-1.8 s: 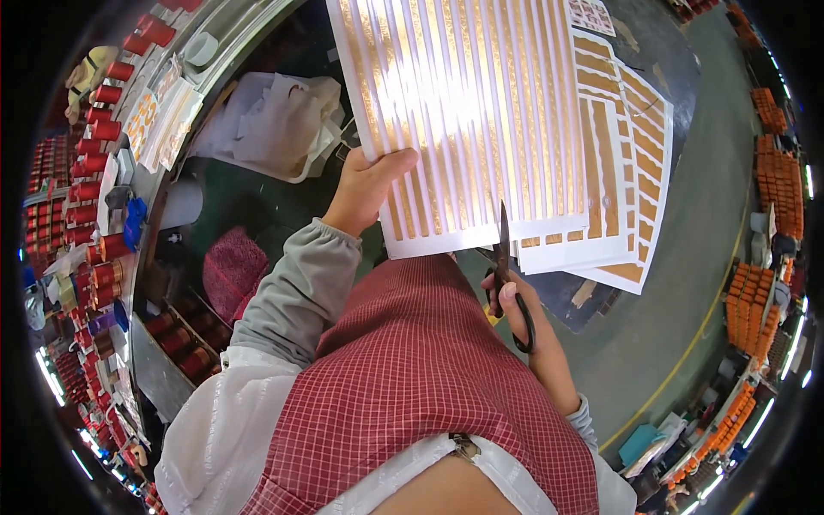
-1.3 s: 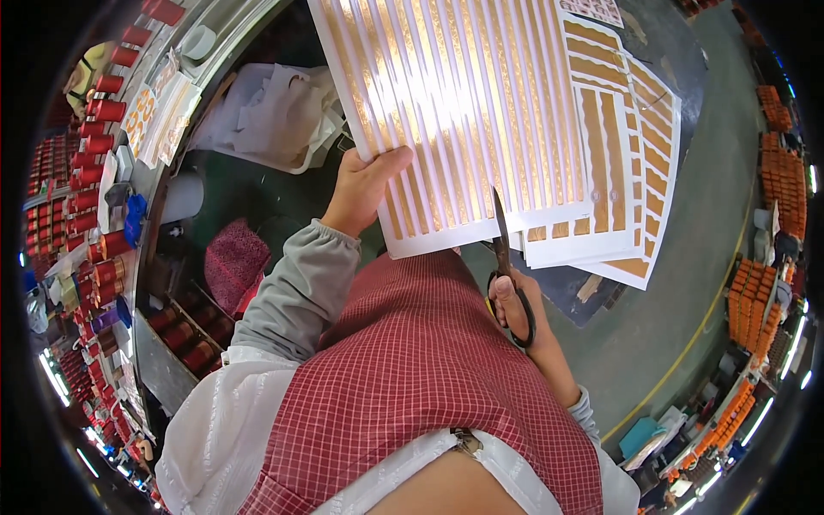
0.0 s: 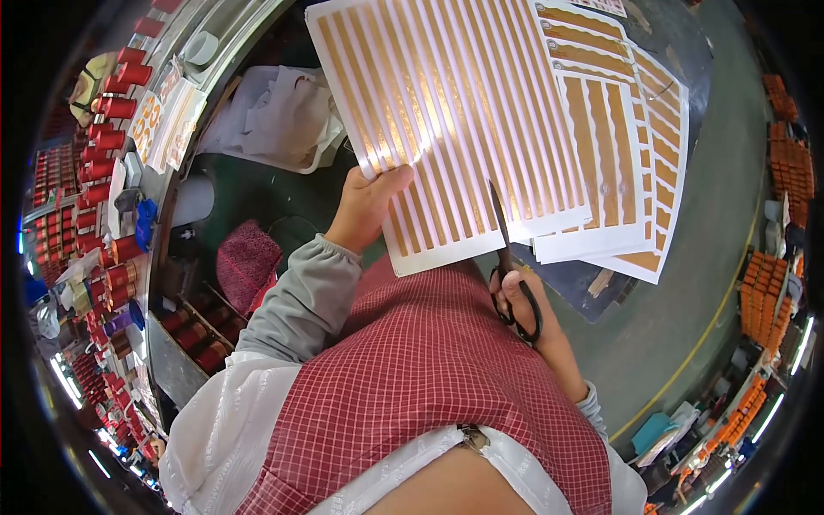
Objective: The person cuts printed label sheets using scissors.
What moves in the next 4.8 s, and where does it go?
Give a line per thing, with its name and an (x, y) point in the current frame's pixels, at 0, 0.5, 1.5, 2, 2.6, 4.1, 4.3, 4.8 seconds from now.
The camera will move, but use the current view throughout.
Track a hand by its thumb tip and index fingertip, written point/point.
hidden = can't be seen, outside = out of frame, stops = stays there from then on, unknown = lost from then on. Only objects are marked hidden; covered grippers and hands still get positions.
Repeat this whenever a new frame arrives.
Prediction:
black-handled scissors: (507, 261) (513, 262) (512, 258) (510, 253) (518, 245) (513, 231) (512, 228) (512, 220)
gold-striped label sheet: (448, 126) (451, 130) (451, 140) (452, 136) (459, 143) (467, 152) stops
left hand: (404, 170)/(412, 161) (406, 178)/(416, 168) (411, 195)/(420, 182) (411, 190)/(421, 180) (419, 198)/(428, 185) (431, 203)/(440, 195) stops
right hand: (509, 275)/(498, 291) (528, 271)/(494, 284) (524, 265)/(499, 292) (518, 265)/(501, 294) (532, 243)/(508, 263) (515, 226)/(486, 243) (525, 223)/(488, 227) (517, 214)/(482, 216)

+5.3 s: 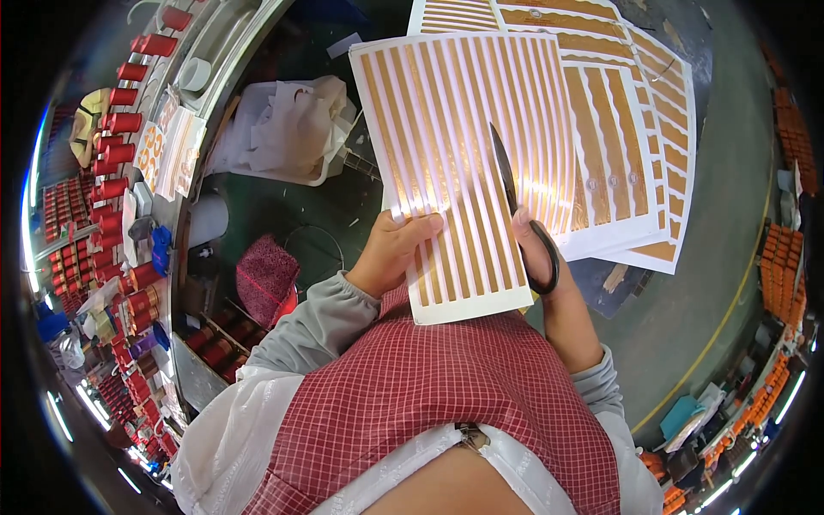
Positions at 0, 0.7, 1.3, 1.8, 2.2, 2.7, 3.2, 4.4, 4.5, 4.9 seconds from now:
black-handled scissors: (515, 214) (525, 236) (707, 67) (678, 158) (675, 185) (598, 234) (608, 202) (617, 215) stops
gold-striped label sheet: (469, 167) (455, 141) (526, 109) (562, 119) (518, 155) (504, 157) (471, 169) (519, 234) (528, 175) (495, 148)
left hand: (438, 222)/(447, 214) (425, 191)/(433, 184) (426, 117)/(409, 104) (486, 73)/(477, 51) outside (446, 197)/(466, 194) (408, 187)/(412, 174) (448, 198)/(452, 177) (438, 181)/(444, 162) (445, 170)/(449, 166)
right hand: (523, 209)/(486, 221) (536, 242)/(515, 253) (650, 96)/(649, 61) (633, 158)/(636, 135) (636, 190)/(631, 152) (568, 221)/(577, 197) (609, 222)/(626, 212) (583, 194)/(577, 179) (574, 190)/(574, 176) (549, 190)/(554, 163)

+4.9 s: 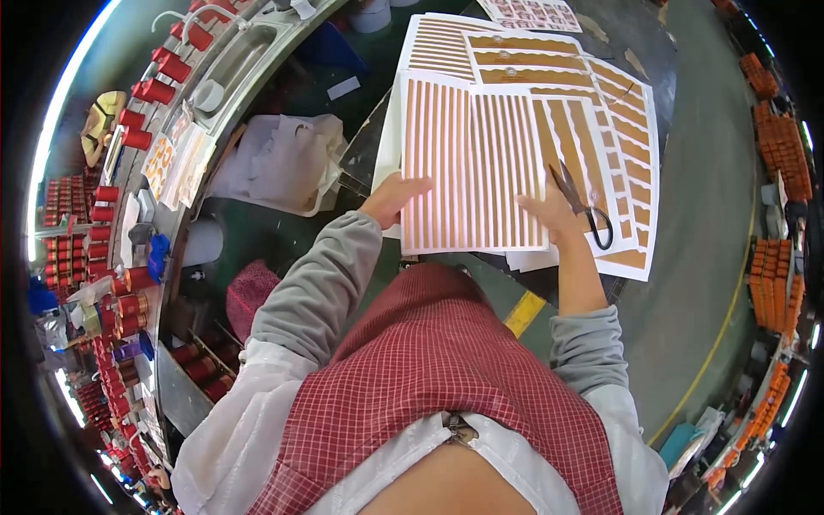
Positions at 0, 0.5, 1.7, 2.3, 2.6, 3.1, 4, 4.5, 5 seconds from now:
black-handled scissors: (578, 206) (567, 200) (602, 230) (496, 268) (491, 264) (488, 270) (489, 260) (488, 251) (487, 249)
gold-striped label sheet: (470, 167) (462, 167) (452, 152) (448, 148) (449, 150) (450, 157) (450, 154) (446, 152) (441, 155)
left hand: (427, 185)/(431, 185) (418, 185)/(424, 186) (412, 182)/(416, 177) (413, 174)/(418, 166) (413, 182)/(419, 173) (411, 190)/(417, 178) stops
right hand: (518, 201)/(522, 180) (567, 208)/(572, 198) (587, 258)/(595, 248) (507, 291)/(488, 295) (504, 284)/(484, 294) (489, 287)/(491, 309) (492, 282)/(488, 306) (500, 272)/(487, 299) (506, 271)/(483, 295)

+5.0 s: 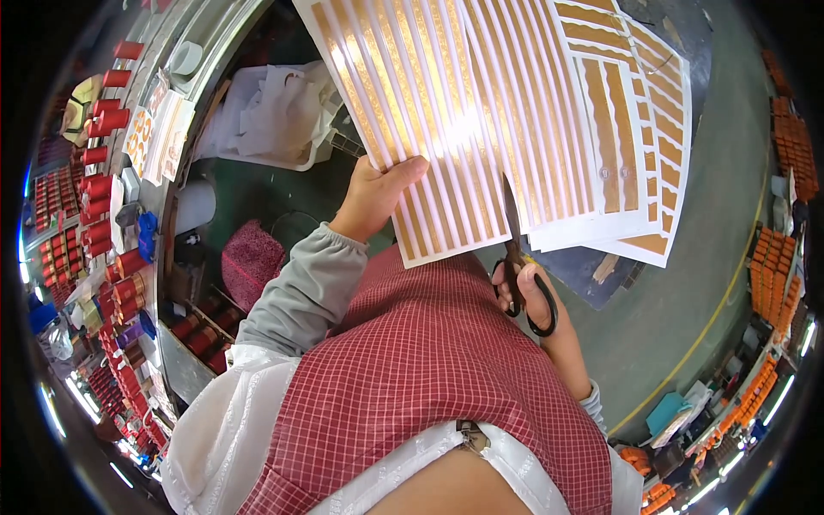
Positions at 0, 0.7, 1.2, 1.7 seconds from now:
gold-striped label sheet: (461, 118) (457, 128) (458, 130) (445, 145)
left hand: (420, 163)/(426, 150) (416, 177)/(424, 158) (417, 184)/(425, 163) (421, 179)/(428, 168)
right hand: (531, 269)/(499, 283) (519, 259)/(498, 284) (519, 255)/(499, 280) (531, 257)/(491, 278)

